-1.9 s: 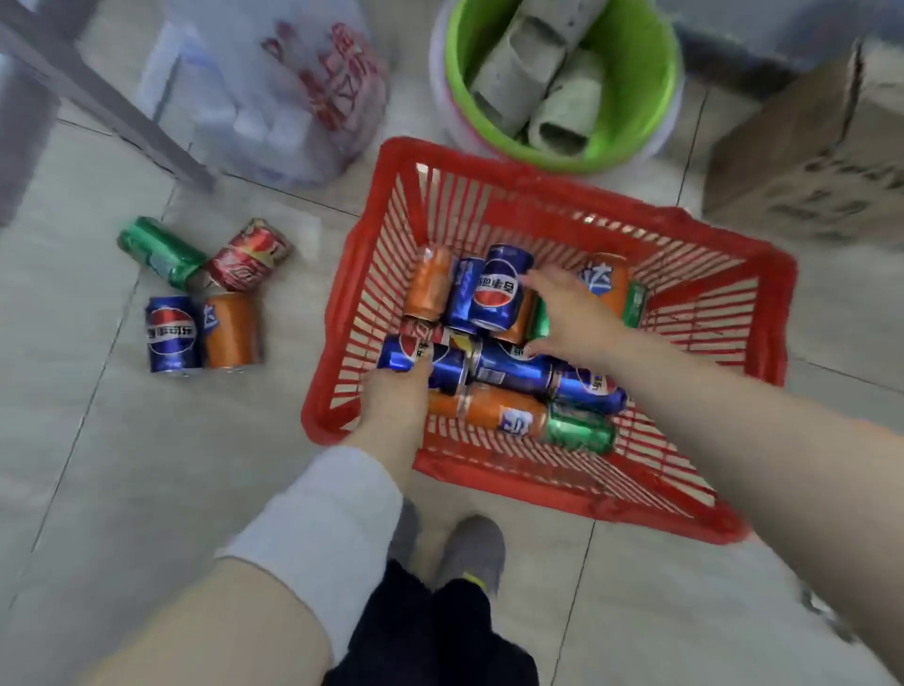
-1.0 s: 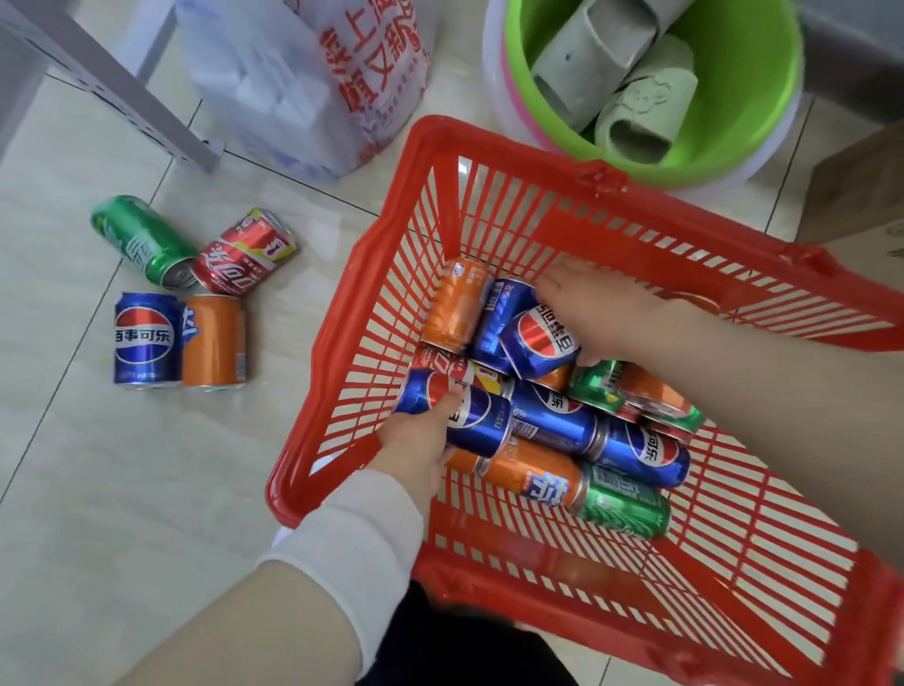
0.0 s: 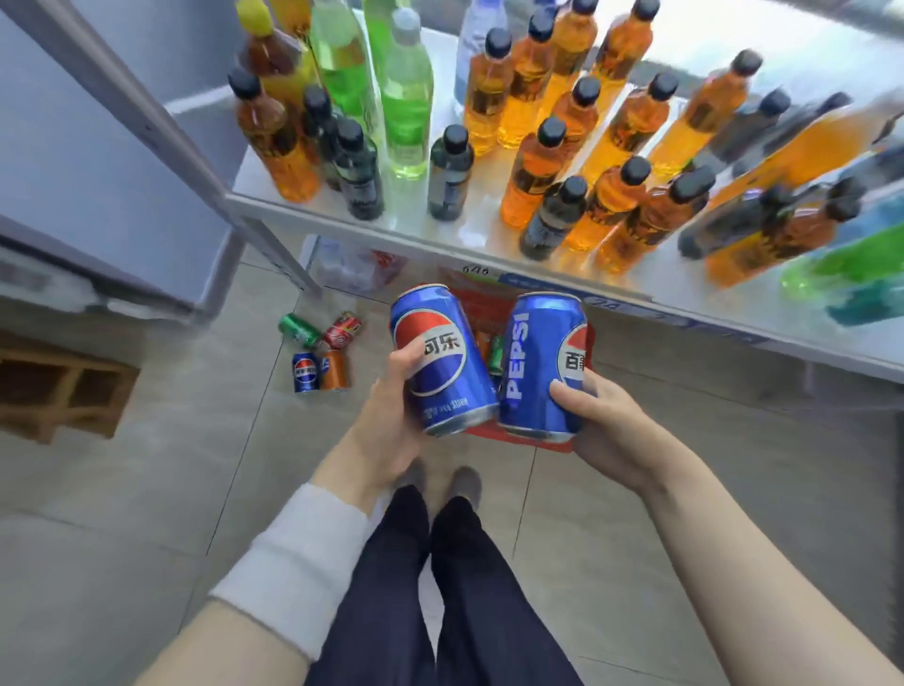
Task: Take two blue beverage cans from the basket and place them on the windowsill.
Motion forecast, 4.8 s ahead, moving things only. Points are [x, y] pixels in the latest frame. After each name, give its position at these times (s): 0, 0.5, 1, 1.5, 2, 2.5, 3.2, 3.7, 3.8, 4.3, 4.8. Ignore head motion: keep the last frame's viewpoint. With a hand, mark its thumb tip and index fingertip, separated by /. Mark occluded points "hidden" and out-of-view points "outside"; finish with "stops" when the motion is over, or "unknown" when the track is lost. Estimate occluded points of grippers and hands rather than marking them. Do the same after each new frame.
blue Pepsi can: [442, 359] [392, 193] hidden hidden hidden hidden hidden hidden hidden hidden hidden
blue Pepsi can: [544, 366] [690, 247] hidden hidden hidden outside hidden outside outside outside outside
left hand: [436, 346]/[467, 342] [442, 262]/[440, 167] unknown
right hand: [548, 398]/[514, 370] [641, 370]/[650, 190] unknown

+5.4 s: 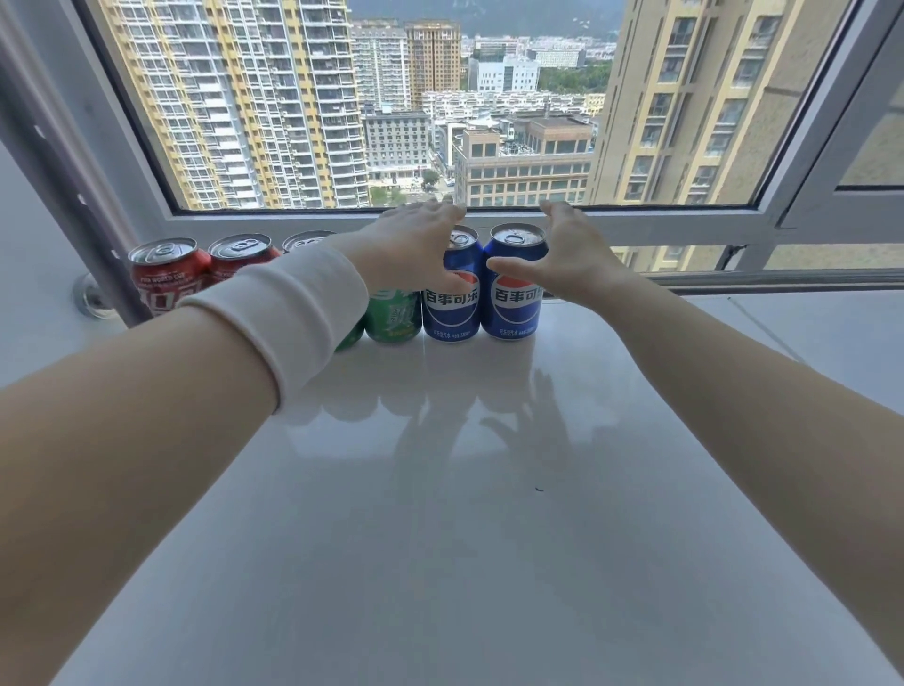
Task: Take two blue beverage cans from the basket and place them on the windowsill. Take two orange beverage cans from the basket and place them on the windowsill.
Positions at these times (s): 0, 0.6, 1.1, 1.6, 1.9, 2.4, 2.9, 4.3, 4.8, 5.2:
left hand: [476, 285]/[463, 199] [649, 422]/[609, 293] outside outside outside outside outside outside outside outside
right hand: [486, 263]/[539, 197] [717, 440]/[759, 314] outside outside outside outside outside outside outside outside

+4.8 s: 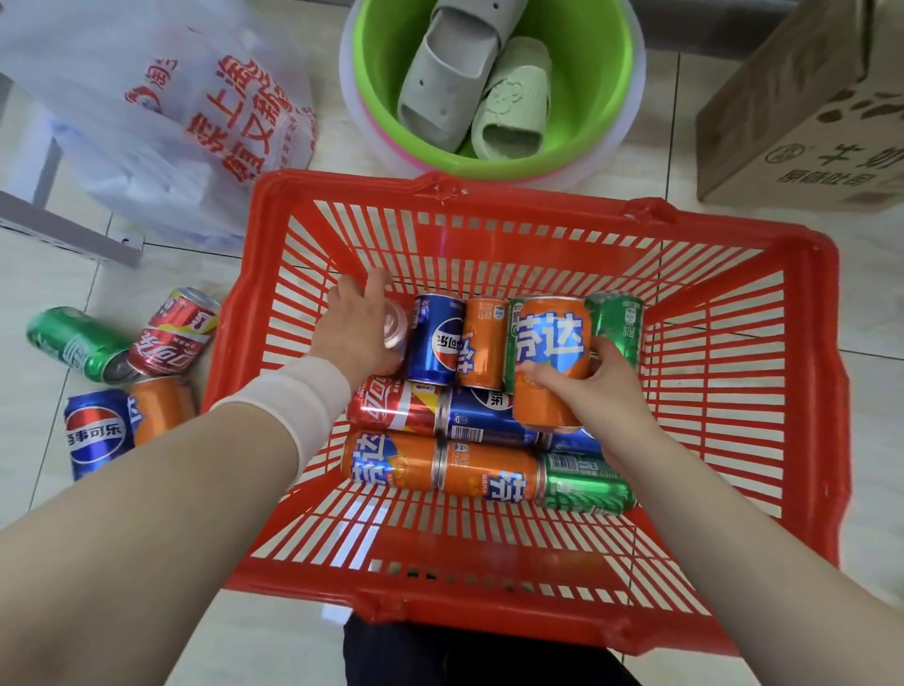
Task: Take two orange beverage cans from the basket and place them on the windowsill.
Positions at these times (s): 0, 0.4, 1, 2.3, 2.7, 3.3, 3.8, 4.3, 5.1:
orange Fanta can: [391, 332] [359, 352] hidden hidden hidden hidden hidden hidden hidden
orange Fanta can: [551, 361] [619, 450] hidden hidden hidden hidden hidden hidden hidden
left hand: [400, 353]/[381, 282] [384, 362]/[296, 333] unknown
right hand: [525, 359]/[571, 329] [569, 459]/[599, 405] unknown

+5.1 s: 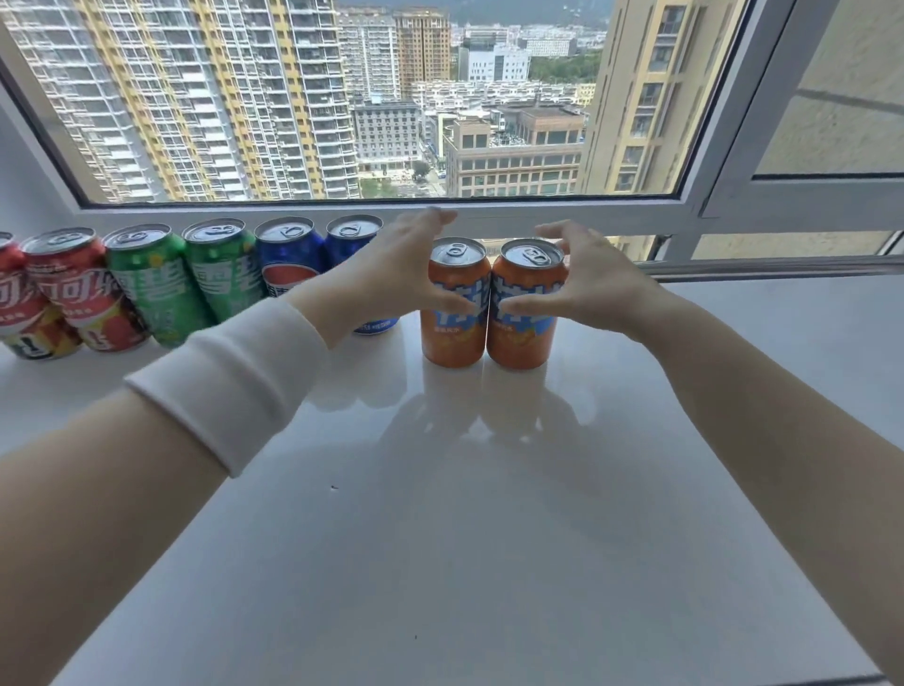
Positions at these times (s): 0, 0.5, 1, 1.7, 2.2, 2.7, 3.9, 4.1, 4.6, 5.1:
orange Fanta can: [455, 304] [441, 279] [428, 278] [428, 280] [428, 280] [427, 279] [431, 287] stops
orange Fanta can: [525, 304] [511, 282] [498, 274] [491, 276] stops
left hand: [473, 306]/[457, 211] [458, 274]/[456, 211] [437, 272]/[442, 213] [443, 277]/[449, 216] [443, 276]/[450, 216] [437, 275]/[452, 215] [461, 290]/[451, 199] [464, 366]/[441, 262] outside/[461, 489] unknown
right hand: [500, 304]/[533, 228] [499, 278]/[510, 223] [494, 270]/[493, 217] [480, 269]/[487, 211] [477, 268]/[489, 212] [476, 270]/[488, 214] [508, 308]/[555, 210] [526, 367]/[569, 253] outside/[713, 498] unknown

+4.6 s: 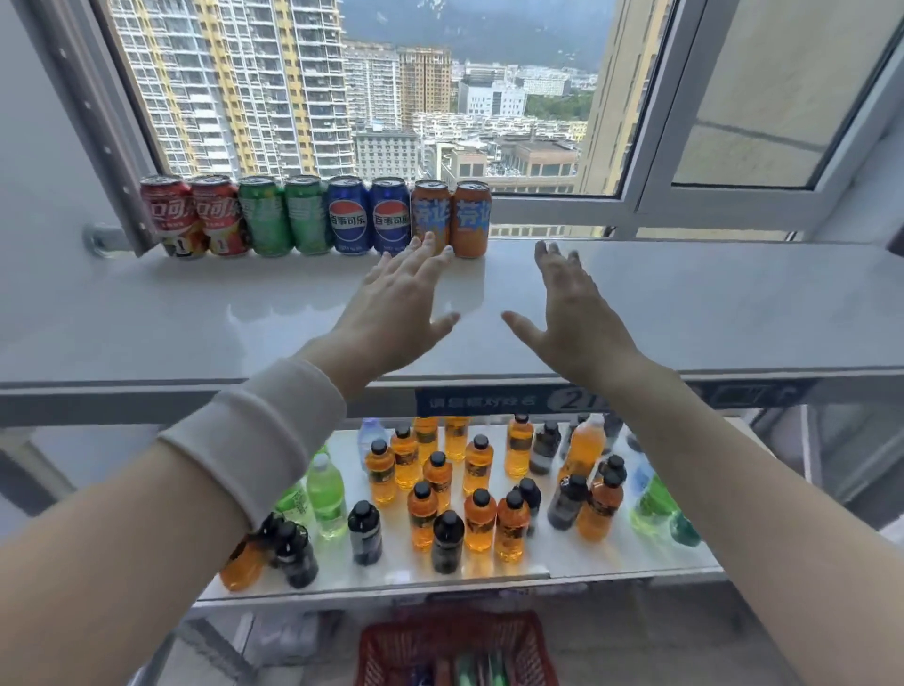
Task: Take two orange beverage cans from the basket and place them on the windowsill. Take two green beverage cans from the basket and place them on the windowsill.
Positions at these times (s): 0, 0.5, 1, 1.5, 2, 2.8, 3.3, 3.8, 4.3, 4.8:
green Sprite can: [465, 670] [465, 670] [465, 670] [465, 670] [465, 670] [465, 681] [465, 678] outside outside [350, 665]
green Sprite can: [497, 669] [497, 669] [497, 669] [497, 669] [497, 669] [494, 672] [497, 673] outside [521, 679] [485, 609]
left hand: [460, 308]/[448, 236] [546, 427]/[520, 322] [575, 665]/[544, 535] outside/[451, 651] outside outside outside outside outside [331, 648]/[318, 615]
right hand: [503, 311]/[539, 239] [598, 446]/[639, 338] [645, 683]/[666, 550] outside outside [482, 685]/[505, 685] [494, 685]/[502, 685] outside/[520, 681] outside/[543, 647] [497, 605]/[509, 565]

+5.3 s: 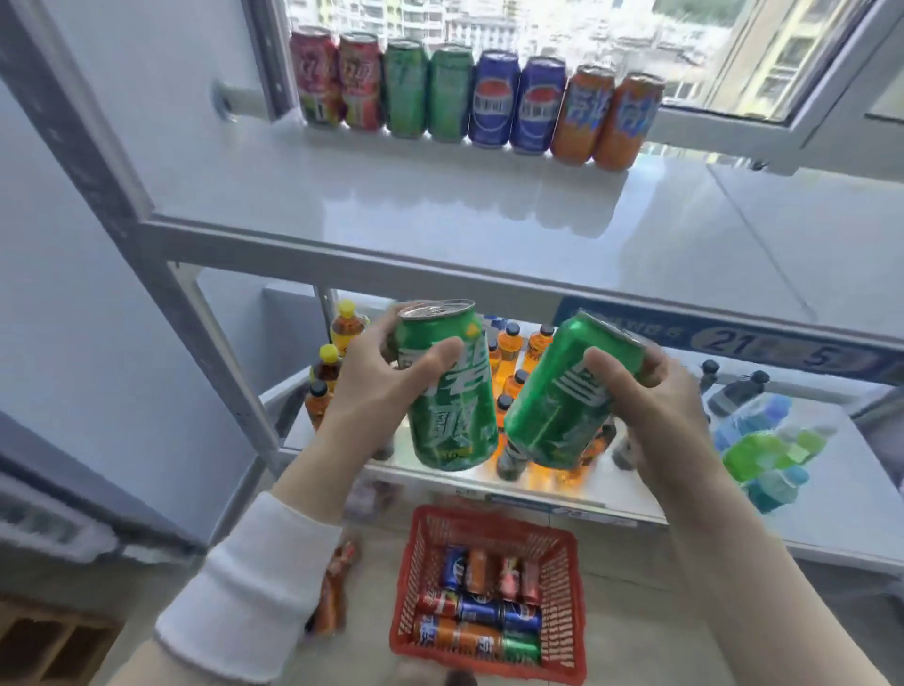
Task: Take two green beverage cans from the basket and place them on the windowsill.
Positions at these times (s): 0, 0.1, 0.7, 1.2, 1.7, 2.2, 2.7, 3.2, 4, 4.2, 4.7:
green Sprite can: [446, 383] [451, 338] [438, 176] [390, 130] [391, 106] [394, 102] [393, 99] stops
green Sprite can: [572, 390] [575, 343] [519, 191] [449, 143] [444, 113] [443, 109] [442, 107] stops
left hand: [456, 346]/[448, 318] [463, 293]/[456, 270] [464, 143]/[450, 100] [400, 120]/[400, 74] [402, 93]/[399, 57] [403, 87]/[400, 50] [410, 70]/[412, 49] [418, 66]/[415, 40] [420, 66]/[415, 39] [420, 65]/[415, 41] [419, 57]/[408, 29]
right hand: [587, 362]/[587, 348] [589, 310]/[590, 299] [517, 152]/[521, 130] [440, 126]/[455, 95] [430, 91]/[454, 69] [422, 91]/[459, 67] [428, 72]/[460, 64] [429, 64]/[458, 47] [429, 63]/[462, 50] [430, 65]/[462, 53] [435, 56]/[483, 34]

